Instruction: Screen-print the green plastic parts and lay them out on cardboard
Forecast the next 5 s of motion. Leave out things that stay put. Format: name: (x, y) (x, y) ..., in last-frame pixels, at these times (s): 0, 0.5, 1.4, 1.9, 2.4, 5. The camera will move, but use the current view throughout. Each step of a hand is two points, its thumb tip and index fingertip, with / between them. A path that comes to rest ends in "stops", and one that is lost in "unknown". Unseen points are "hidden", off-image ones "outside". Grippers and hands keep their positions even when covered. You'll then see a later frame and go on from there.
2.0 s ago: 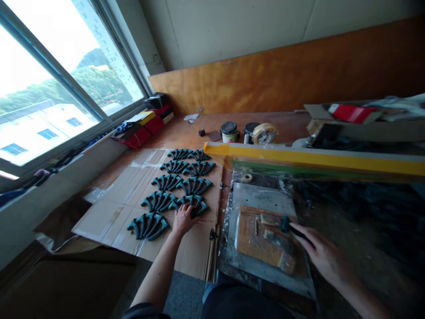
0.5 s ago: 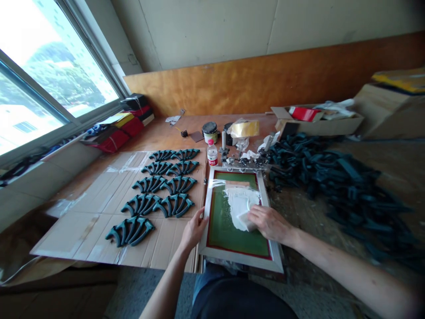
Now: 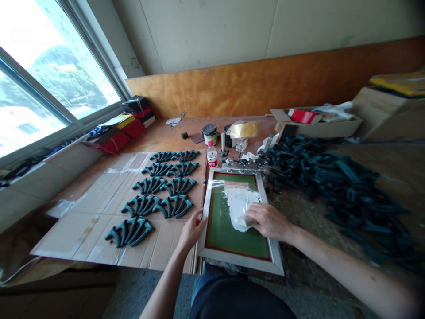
screen-printing frame with green mesh: (238, 215) (254, 176) (253, 151) (253, 151) (240, 209) (241, 157)
small squeegee: (247, 219) (244, 157) (244, 157) (244, 157) (244, 157) hidden
green plastic handle: hidden (249, 216) (205, 229) (180, 237) stops
green plastic handle: hidden hidden (390, 252) (249, 220) hidden (166, 241)
left hand: (206, 218)/(204, 210) (187, 165)/(201, 168) unknown
right hand: (247, 220)/(243, 219) (267, 194)/(271, 194) (387, 252)/(374, 249) (254, 221)/(246, 218) unknown

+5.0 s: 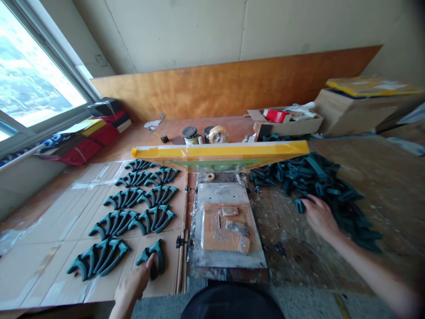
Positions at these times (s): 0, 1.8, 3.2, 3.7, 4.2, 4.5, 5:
screen-printing frame with green mesh: (222, 159) (220, 224) (220, 158) (220, 158) (220, 158) (226, 160) (219, 227)
small squeegee: hidden (216, 205) hidden hidden hidden hidden (223, 190)
green plastic handle: (303, 205) hidden hidden hidden hidden hidden (134, 273)
green plastic handle: hidden hidden (321, 166) (276, 192) (226, 220) (223, 222) hidden
left hand: (156, 257)/(155, 262) (185, 227)/(183, 216) unknown
right hand: (307, 210)/(296, 202) (226, 214)/(220, 207) (313, 163)/(320, 160) unknown

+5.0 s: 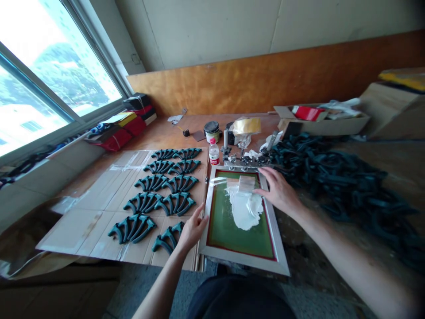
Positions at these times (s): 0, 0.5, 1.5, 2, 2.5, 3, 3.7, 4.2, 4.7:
screen-printing frame with green mesh: (242, 217) (239, 216) (261, 150) (255, 148) (255, 148) (255, 148) (255, 148) (255, 148) (248, 208)
small squeegee: (246, 184) (258, 216) hidden hidden hidden hidden hidden hidden (246, 173)
green plastic handle: hidden hidden (249, 212) (205, 225) (153, 261) (154, 249) (165, 232) stops
green plastic handle: hidden hidden hidden hidden hidden hidden (266, 206) (246, 213) hidden
left hand: (207, 217)/(203, 206) (207, 218)/(205, 209) (191, 151)/(204, 154) (211, 224)/(213, 231) (163, 254)/(166, 266) (174, 247)/(165, 245) (188, 239)/(186, 234) (189, 184)/(189, 178) (197, 193)/(205, 195)
right hand: (259, 186)/(261, 172) (265, 219)/(259, 227) (260, 206)/(265, 206) (265, 214)/(259, 213) unknown

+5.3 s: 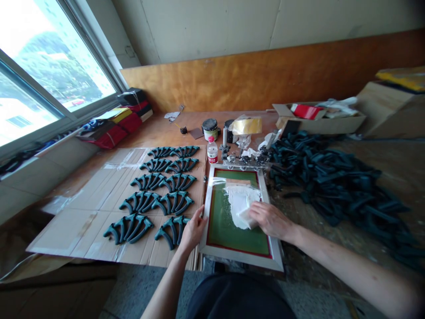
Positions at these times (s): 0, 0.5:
right hand: (256, 213)/(252, 218) (251, 214)/(245, 212)

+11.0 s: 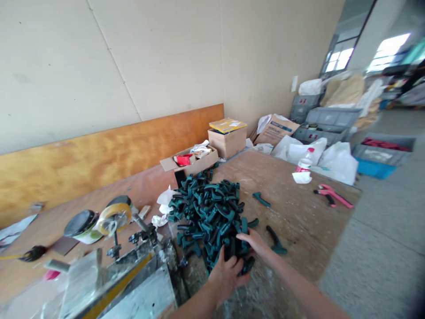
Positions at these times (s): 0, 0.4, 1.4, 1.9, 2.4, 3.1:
screen-printing frame with green mesh: (106, 288) (106, 288) (106, 288) (106, 288) (103, 272) outside
small squeegee: (83, 279) (83, 279) (83, 279) (83, 279) (87, 311) outside
green plastic handle: hidden hidden (223, 273) outside outside hidden
left hand: (244, 282)/(250, 278) (224, 296)/(233, 281) outside outside unknown
right hand: (239, 234)/(237, 232) (212, 261)/(213, 234) (216, 277)/(218, 265) outside outside outside

